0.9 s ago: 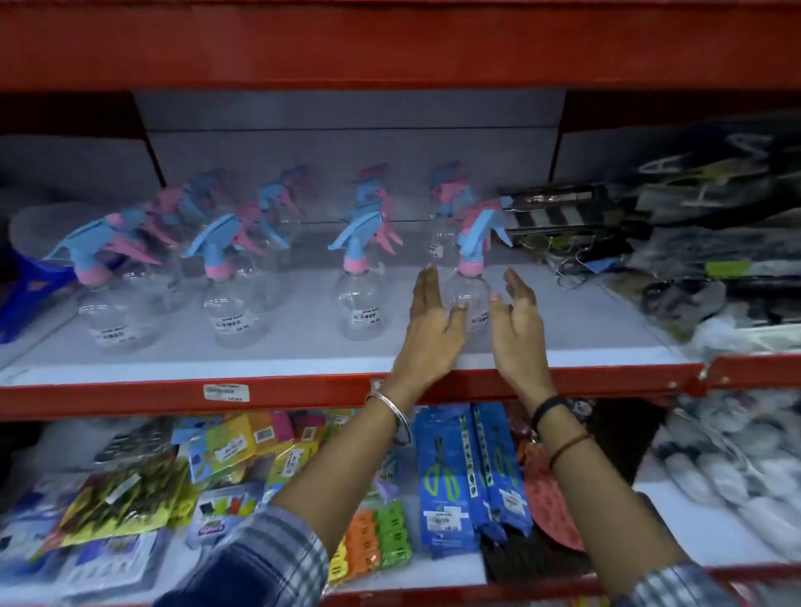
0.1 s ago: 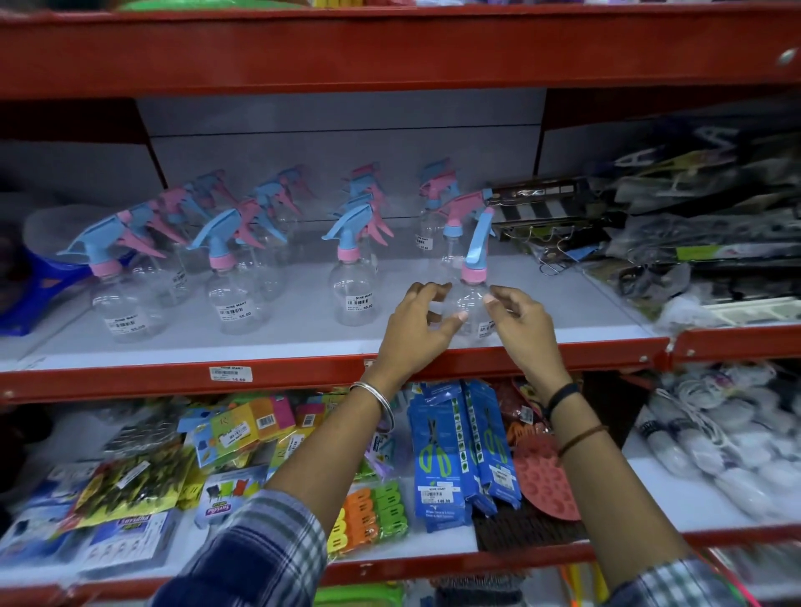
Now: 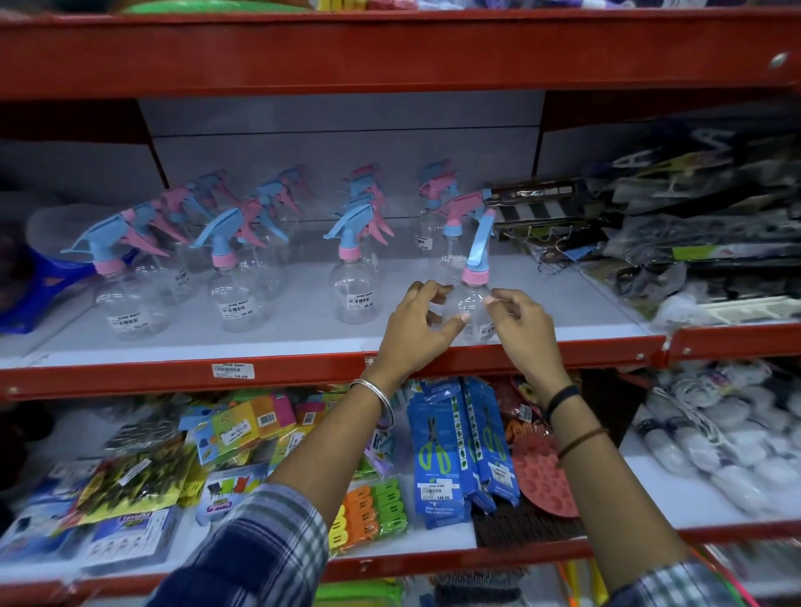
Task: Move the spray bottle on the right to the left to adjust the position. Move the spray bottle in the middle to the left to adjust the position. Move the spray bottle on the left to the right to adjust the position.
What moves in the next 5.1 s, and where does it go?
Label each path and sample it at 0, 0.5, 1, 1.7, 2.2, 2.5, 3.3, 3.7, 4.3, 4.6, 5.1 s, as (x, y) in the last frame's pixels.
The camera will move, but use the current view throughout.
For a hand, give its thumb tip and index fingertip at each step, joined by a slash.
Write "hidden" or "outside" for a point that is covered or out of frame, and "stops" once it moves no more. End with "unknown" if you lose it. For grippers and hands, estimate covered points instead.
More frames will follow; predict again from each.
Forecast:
clear spray bottle with blue and pink trigger: (353, 275) (353, 275) (354, 279) (350, 302) stops
clear spray bottle with blue and pink trigger: (232, 282) (232, 282) (232, 282) (232, 282) (230, 281) (231, 291) (212, 308) stops
clear spray bottle with blue and pink trigger: (120, 288) (120, 288) (120, 288) (120, 288) (120, 288) (120, 288) (120, 288) (123, 289) (90, 316) (75, 316) (76, 316)
left hand: (469, 313)/(454, 293) (335, 280)/(325, 272) (345, 286)/(340, 265) (302, 300)/(298, 288) (214, 280)/(205, 260) (215, 292)/(217, 268) (67, 288)/(64, 279) (98, 289)/(109, 275) (57, 314)/(75, 302) outside/(34, 304) (6, 315)/(45, 303)
right hand: (489, 295)/(490, 288) (404, 313)/(404, 302) (358, 276)/(369, 268) (358, 298)/(377, 288) (224, 281)/(252, 269) (223, 288)/(250, 277) (98, 304)/(107, 296) (104, 283)/(138, 270) (53, 310)/(92, 297) (65, 292)/(99, 301) (72, 308)/(85, 330)

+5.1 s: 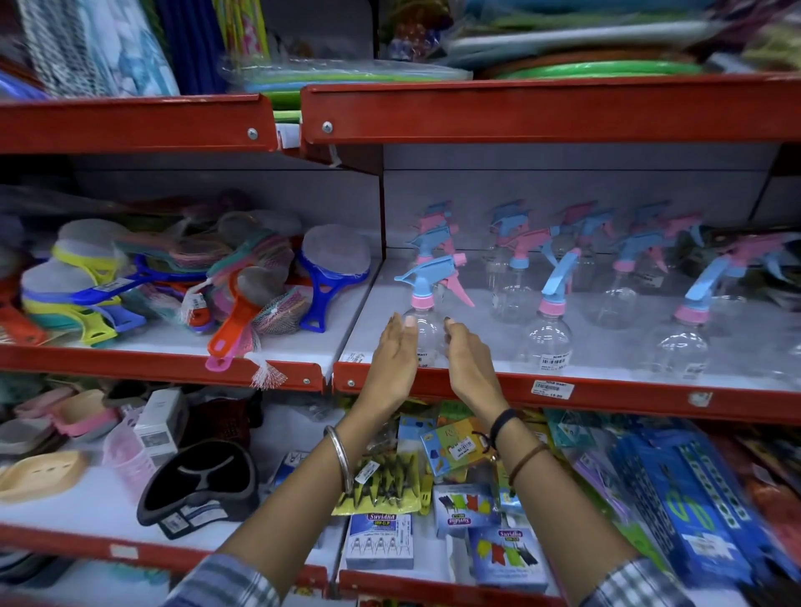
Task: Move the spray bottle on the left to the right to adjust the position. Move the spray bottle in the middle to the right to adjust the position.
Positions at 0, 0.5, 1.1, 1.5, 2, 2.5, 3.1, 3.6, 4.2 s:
left hand: (414, 318)/(401, 309) (513, 352)/(504, 325) (551, 312)/(533, 312) (530, 309)/(524, 310) (658, 355)/(643, 337) (708, 327)/(655, 328) outside/(763, 357) outside outside
right hand: (453, 317)/(435, 336) (598, 319)/(563, 311) (597, 316)/(559, 324) (595, 323)/(566, 322) (787, 336)/(735, 316) (777, 325)/(699, 326) outside outside outside

